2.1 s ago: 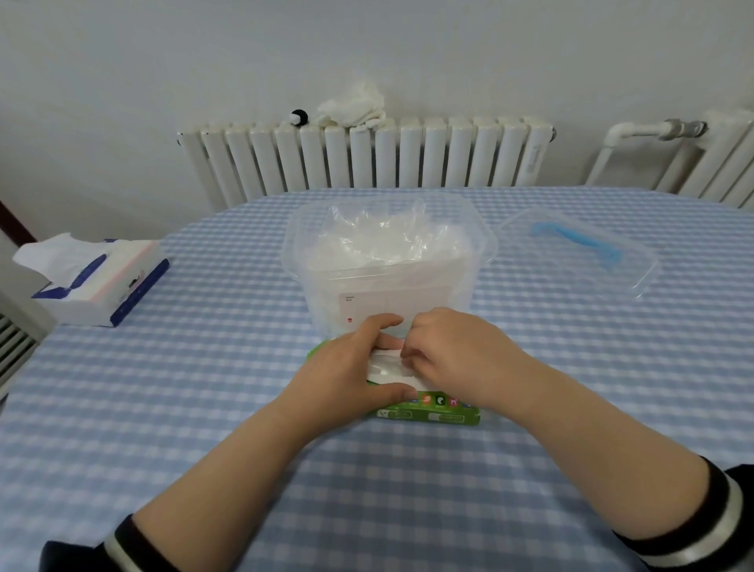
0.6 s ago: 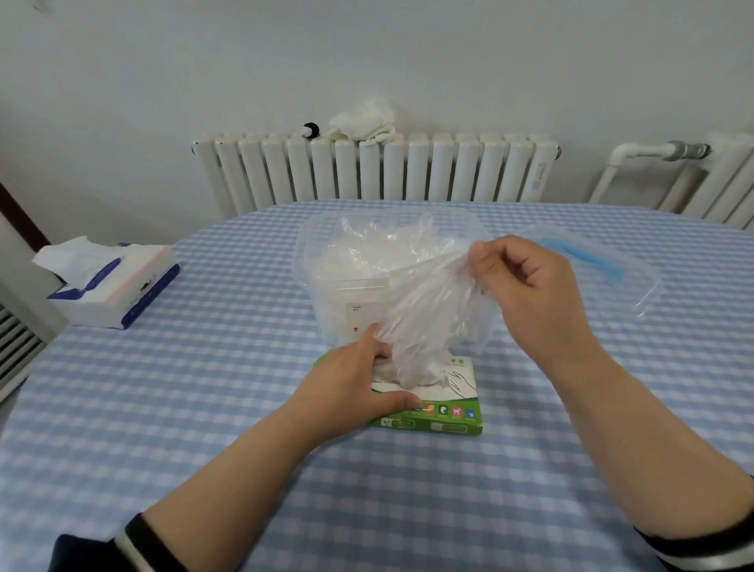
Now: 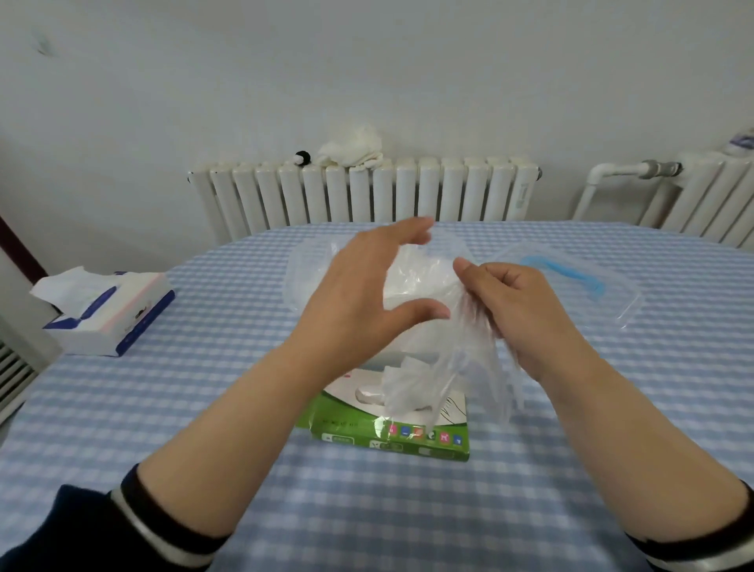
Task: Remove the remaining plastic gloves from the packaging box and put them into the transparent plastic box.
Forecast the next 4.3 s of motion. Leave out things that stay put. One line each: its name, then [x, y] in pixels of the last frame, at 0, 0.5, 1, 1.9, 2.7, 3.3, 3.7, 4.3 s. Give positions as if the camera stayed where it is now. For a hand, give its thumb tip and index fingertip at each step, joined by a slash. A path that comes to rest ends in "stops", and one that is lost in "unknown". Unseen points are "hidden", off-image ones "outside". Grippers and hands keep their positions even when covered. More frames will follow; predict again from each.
clear plastic glove: [477, 354] [480, 318] [386, 249] [386, 273] hidden hidden hidden hidden
clear plastic glove: [408, 387] [408, 387] [408, 387] [408, 387] [405, 370] [399, 377] [421, 304] [422, 278]
left hand: [458, 316]/[432, 218] [418, 238]/[423, 239] [350, 227]/[344, 214] [343, 296]/[361, 271] [426, 411]/[407, 334] [422, 411]/[401, 354] [427, 401]/[402, 349] [399, 279]/[412, 277]
right hand: [456, 257]/[465, 300] [505, 229]/[491, 253] [367, 262]/[364, 274] [404, 245]/[419, 233] [412, 341]/[401, 350] [378, 366]/[390, 372] [464, 228]/[458, 250] [483, 216]/[474, 243]

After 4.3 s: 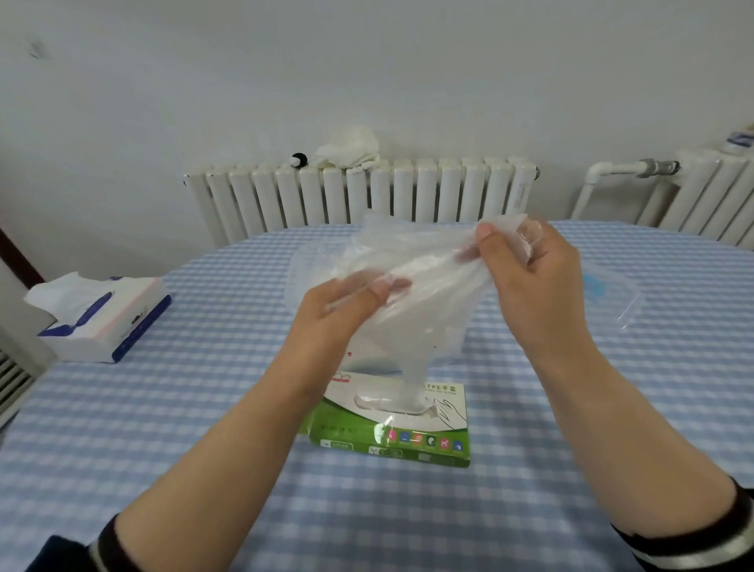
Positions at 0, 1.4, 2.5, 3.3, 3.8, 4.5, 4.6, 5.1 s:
clear plastic glove: [422, 283] [372, 276] hidden hidden hidden hidden hidden hidden
clear plastic glove: hidden [396, 401] [391, 390] [383, 388] [390, 387] [462, 313] [468, 321] [504, 345]
left hand: [398, 284]/[411, 281] [329, 293]/[320, 285] [409, 425]/[396, 369] [405, 429]/[386, 353] [399, 426]/[381, 345] [384, 353]/[369, 325] [398, 337]/[356, 280] [495, 273]/[483, 275]
right hand: [482, 219]/[474, 246] [378, 294]/[388, 302] [381, 399]/[389, 382] [366, 389]/[374, 366] [379, 362]/[379, 370] [486, 240]/[455, 264] [476, 244]/[447, 274] [453, 298]/[446, 297]

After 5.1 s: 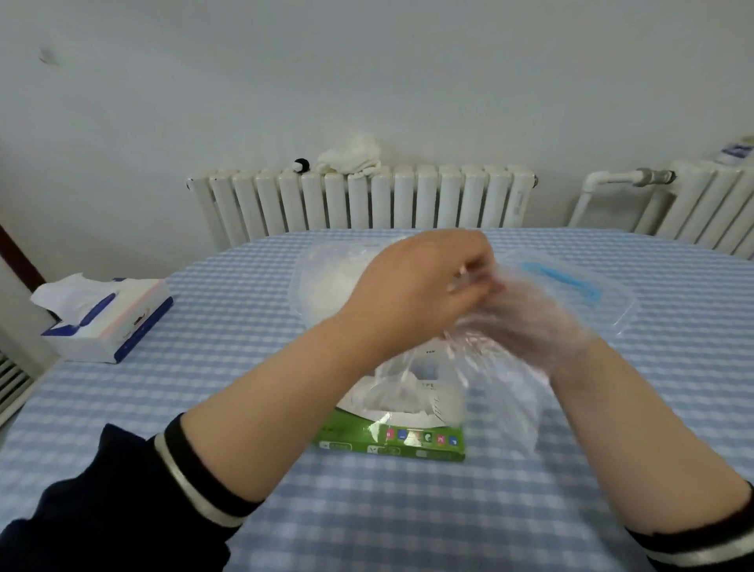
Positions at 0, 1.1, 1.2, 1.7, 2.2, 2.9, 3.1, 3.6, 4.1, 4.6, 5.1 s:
clear plastic glove: [501, 348] [370, 274] [372, 279] [376, 279] hidden hidden hidden hidden hidden hidden hidden
clear plastic glove: [398, 392] [398, 392] [398, 392] [398, 392] [398, 392] [391, 359] [430, 320] [475, 389] [452, 251] [370, 259] [375, 283]
left hand: [492, 277]/[480, 278] [330, 281]/[356, 256] [338, 296]/[362, 282] [332, 301]/[330, 277] [324, 223]/[325, 234] [405, 423]/[383, 363] [405, 422]/[389, 357] [461, 329]/[471, 309] [410, 179]/[402, 190] [351, 244]/[334, 199] [347, 295]/[358, 292]
right hand: [451, 301]/[444, 300] [400, 292]/[359, 300] [392, 299]/[355, 308] [399, 254]/[394, 251] [387, 322]/[389, 321] [401, 320]/[389, 335] [461, 252]/[441, 286] [437, 297]/[452, 326] [555, 215]/[552, 191] [369, 291]/[372, 240] [392, 304]/[386, 301]

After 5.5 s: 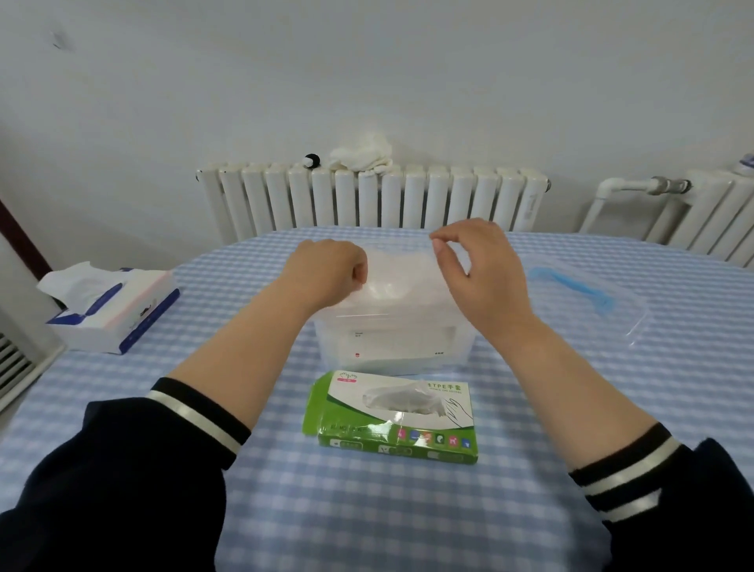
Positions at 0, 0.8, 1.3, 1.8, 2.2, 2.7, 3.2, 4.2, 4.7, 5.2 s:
clear plastic glove: [403, 400] [396, 397] [391, 396] [393, 395] [420, 385] [449, 333] [413, 356] [379, 259] [385, 272] [386, 277]
left hand: [358, 272]/[361, 276] [427, 420]/[407, 357] [413, 431]/[401, 344] [415, 432]/[402, 345] [416, 434]/[403, 346] [458, 371]/[413, 282] [419, 261]/[413, 278] [343, 274]/[336, 238] [344, 288]/[362, 233] [342, 285]/[352, 259]
right hand: [443, 238]/[437, 234] [391, 382]/[398, 389] [387, 392]/[396, 386] [393, 360]/[398, 368] [440, 308]/[450, 345] [521, 253]/[517, 325] [460, 315]/[449, 275] [385, 221]/[384, 223] [403, 313]/[394, 316] [411, 280]/[419, 279]

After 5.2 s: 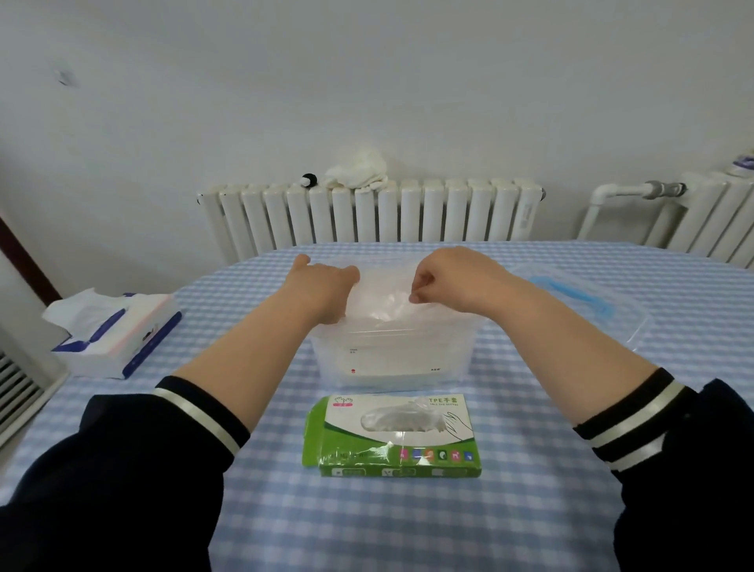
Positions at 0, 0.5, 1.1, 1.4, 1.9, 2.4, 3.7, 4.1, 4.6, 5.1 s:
green and white glove packaging box: [395, 436] [395, 436] [395, 436] [395, 436] [395, 436] [399, 444] [404, 444] [412, 450] [413, 449] [405, 453]
clear plastic glove: [383, 292] [382, 286] [389, 284] [400, 285] hidden hidden hidden hidden hidden hidden
clear plastic glove: hidden hidden hidden hidden [388, 414] [391, 413] [397, 410] [408, 402] [450, 366] [473, 367]
left hand: [339, 303]/[349, 277] [343, 283]/[339, 255] [369, 285]/[360, 300] [366, 299]/[368, 299] [387, 345]/[393, 326] [421, 440]/[404, 353] [420, 448]/[407, 364] [427, 452]/[415, 367] [427, 457]/[417, 371] [491, 378]/[482, 324]
right hand: [406, 296]/[414, 294] [409, 265]/[418, 305] [414, 273]/[423, 307] [446, 259]/[442, 276] [386, 396]/[400, 380] [394, 391]/[404, 399] [396, 371]/[405, 372] [416, 340]/[419, 358] [482, 277]/[485, 317] [474, 261]/[505, 314]

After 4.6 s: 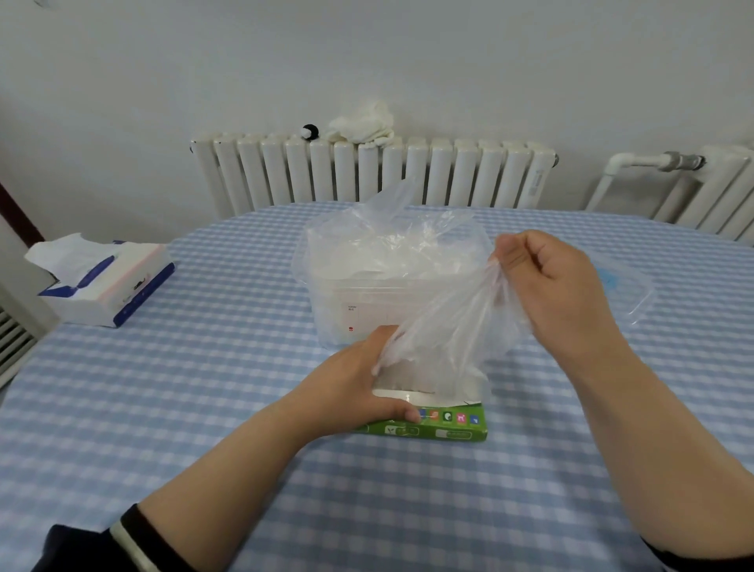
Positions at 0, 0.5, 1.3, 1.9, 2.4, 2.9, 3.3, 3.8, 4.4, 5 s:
clear plastic glove: [454, 324] [479, 325] [397, 210] [380, 255] [395, 251] hidden hidden hidden hidden hidden
clear plastic glove: hidden hidden [428, 372] [428, 372] [428, 372] [428, 372] [425, 363] [469, 303] [431, 330] [442, 291]
left hand: [423, 414]/[418, 331] [497, 336]/[493, 280] [352, 167]/[343, 145] [338, 263]/[348, 246] [346, 252]/[348, 217] [353, 241]/[360, 246] [433, 394]/[417, 320] [435, 403]/[418, 322] [434, 236]/[444, 245] [415, 216]/[417, 226]
right hand: [495, 232]/[493, 275] [490, 213]/[516, 272] [402, 197]/[402, 185] [392, 279]/[398, 267] [476, 234]/[469, 225] [395, 348]/[412, 326] [415, 316]/[410, 328] [507, 219]/[521, 261] [469, 274]/[457, 279] [491, 289]/[483, 275]

